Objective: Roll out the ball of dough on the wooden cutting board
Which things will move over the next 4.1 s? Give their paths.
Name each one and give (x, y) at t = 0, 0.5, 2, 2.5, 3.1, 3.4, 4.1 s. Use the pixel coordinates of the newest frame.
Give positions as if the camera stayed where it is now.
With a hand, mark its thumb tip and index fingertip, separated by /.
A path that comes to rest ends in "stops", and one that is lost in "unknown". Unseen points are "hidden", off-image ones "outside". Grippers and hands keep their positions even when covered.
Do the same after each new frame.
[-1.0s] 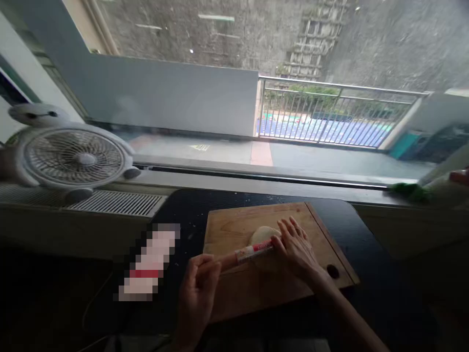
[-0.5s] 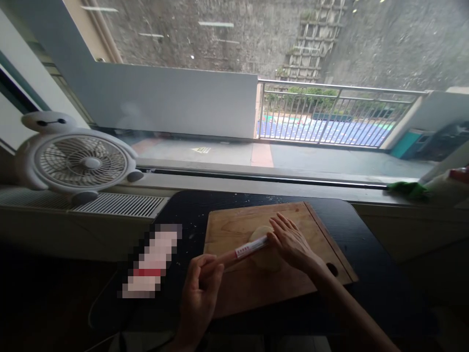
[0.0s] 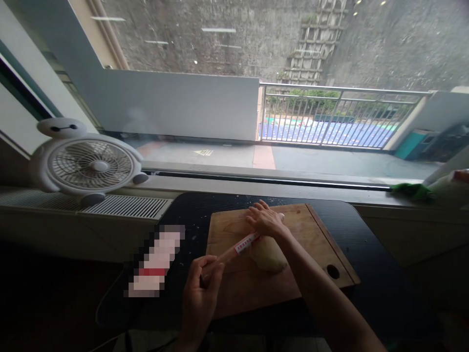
wooden rolling pin with red and white label: (249, 242) (255, 244) (258, 260) (255, 246) (252, 246) (264, 261) (272, 249)
left hand: (220, 267)/(215, 260) (219, 267)/(215, 262) (222, 269)/(217, 262) (220, 267)/(217, 262) (220, 267)/(219, 262) (239, 260)/(244, 254) (259, 223)/(257, 213)
right hand: (249, 217)/(250, 211) (262, 222)/(261, 214) (276, 246)/(273, 231) (261, 216)/(263, 208) (257, 214)/(260, 208) (286, 265)/(280, 248) (290, 268)/(285, 250)

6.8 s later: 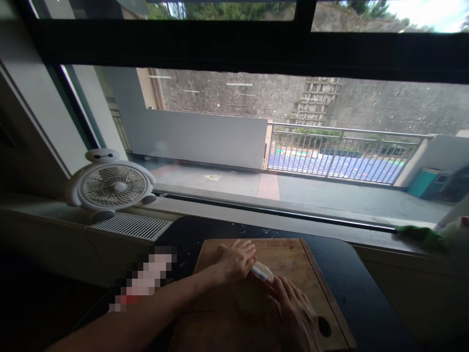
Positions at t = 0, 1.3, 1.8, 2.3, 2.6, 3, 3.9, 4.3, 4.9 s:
wooden rolling pin with red and white label: (261, 274) (259, 278) (264, 284) (277, 285) (265, 286) (274, 285) (275, 283) (266, 280) (276, 278)
left hand: (255, 259)/(260, 250) (261, 253)/(264, 245) (269, 254)/(270, 248) (294, 254)/(291, 247) (271, 255)/(271, 246) (288, 260)/(286, 248) (298, 267)/(295, 253) (279, 269)/(278, 251) (252, 320)/(262, 290)

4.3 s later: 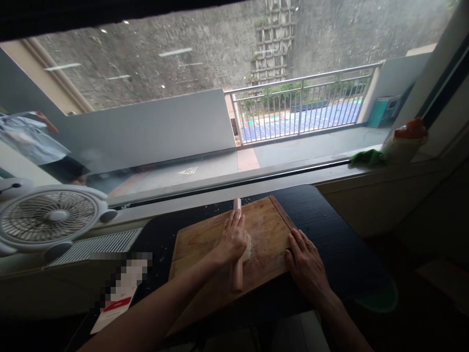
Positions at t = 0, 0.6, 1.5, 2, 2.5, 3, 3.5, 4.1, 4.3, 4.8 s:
wooden rolling pin with red and white label: (237, 242) (240, 238) (236, 250) (201, 271) (201, 267) (201, 269) (206, 269) (205, 266) (203, 259) (201, 262)
left hand: (246, 229)/(245, 215) (227, 277)/(229, 251) (229, 280)/(229, 261) unknown
right hand: (288, 251)/(288, 234) (252, 213)/(249, 205) (231, 229)/(227, 222) (222, 238)/(218, 239) (221, 243)/(218, 242) (229, 250)/(227, 237) (234, 257)/(235, 236) (234, 257)/(236, 236) (226, 232)/(228, 222) (225, 230)/(227, 222)

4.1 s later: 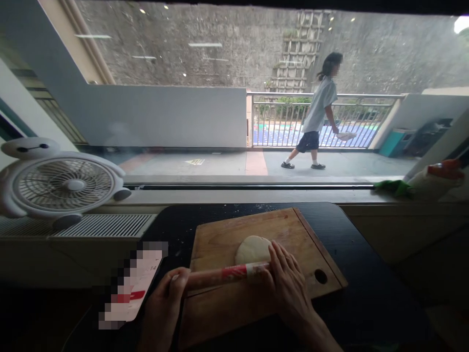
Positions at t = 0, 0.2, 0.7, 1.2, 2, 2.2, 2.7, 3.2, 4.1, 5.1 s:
wooden rolling pin with red and white label: (234, 273) (232, 265) (230, 268) (232, 266) (238, 262) (239, 250) (238, 248) (237, 248) (268, 266) (273, 267)
left hand: (184, 276)/(186, 273) (185, 276)/(188, 275) (186, 279)/(190, 279) (188, 276)/(190, 276) (204, 232)/(204, 237) (207, 230)/(205, 233) (206, 232)/(203, 233) (207, 232)/(207, 236) (249, 236)/(253, 227) (254, 229)/(254, 223)
right hand: (266, 269)/(268, 246) (259, 240)/(258, 229) (258, 237)/(256, 229) (258, 239)/(256, 231) (255, 286)/(258, 258) (262, 249)/(265, 232) (262, 239)/(267, 221) (261, 244)/(265, 225) (310, 299)/(304, 276) (318, 303)/(311, 279)

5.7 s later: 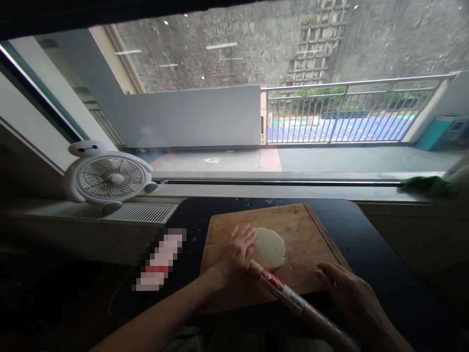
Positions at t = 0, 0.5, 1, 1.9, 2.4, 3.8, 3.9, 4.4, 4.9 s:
wooden rolling pin with red and white label: (276, 286) (281, 286) (292, 253) (291, 259) (296, 272) (291, 270) (284, 256) (274, 250) (284, 250)
left hand: (252, 252)/(257, 238) (252, 268)/(254, 246) (267, 253)/(270, 237) (266, 247)/(268, 234) (267, 242)/(272, 233) (266, 251)/(269, 233) (265, 231)/(266, 219) (256, 203)/(261, 208) (275, 215)/(277, 210)
right hand: (320, 275)/(317, 270) (329, 318)/(319, 300) (331, 228)/(326, 234) (328, 242)/(332, 253) (341, 273)/(342, 279) (330, 274)/(330, 283) (318, 261)/(323, 275) (304, 263)/(304, 268) (306, 273)/(304, 262)

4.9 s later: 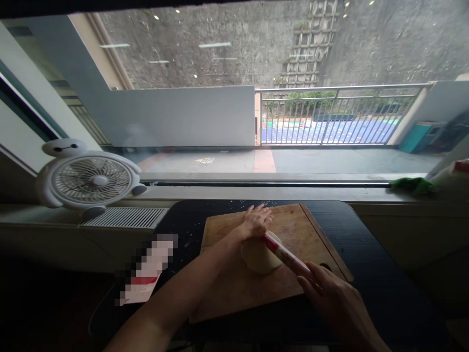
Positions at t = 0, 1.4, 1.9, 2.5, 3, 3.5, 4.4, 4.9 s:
wooden rolling pin with red and white label: (281, 253) (277, 262) (284, 262) (285, 259) (286, 261) (281, 262) (289, 263) (281, 264)
left hand: (271, 217)/(273, 212) (268, 216)/(269, 212) (284, 209)/(282, 206) (289, 207)/(286, 206) (285, 208)/(281, 208) (278, 212)/(275, 208) (292, 210)/(290, 210) (278, 213)/(278, 213)
right hand: (305, 277)/(302, 265) (300, 306)/(294, 275) (310, 308)/(307, 280) (313, 309)/(311, 282) (312, 307)/(308, 279) (307, 307)/(305, 277) (317, 312)/(310, 285) (304, 312)/(301, 280)

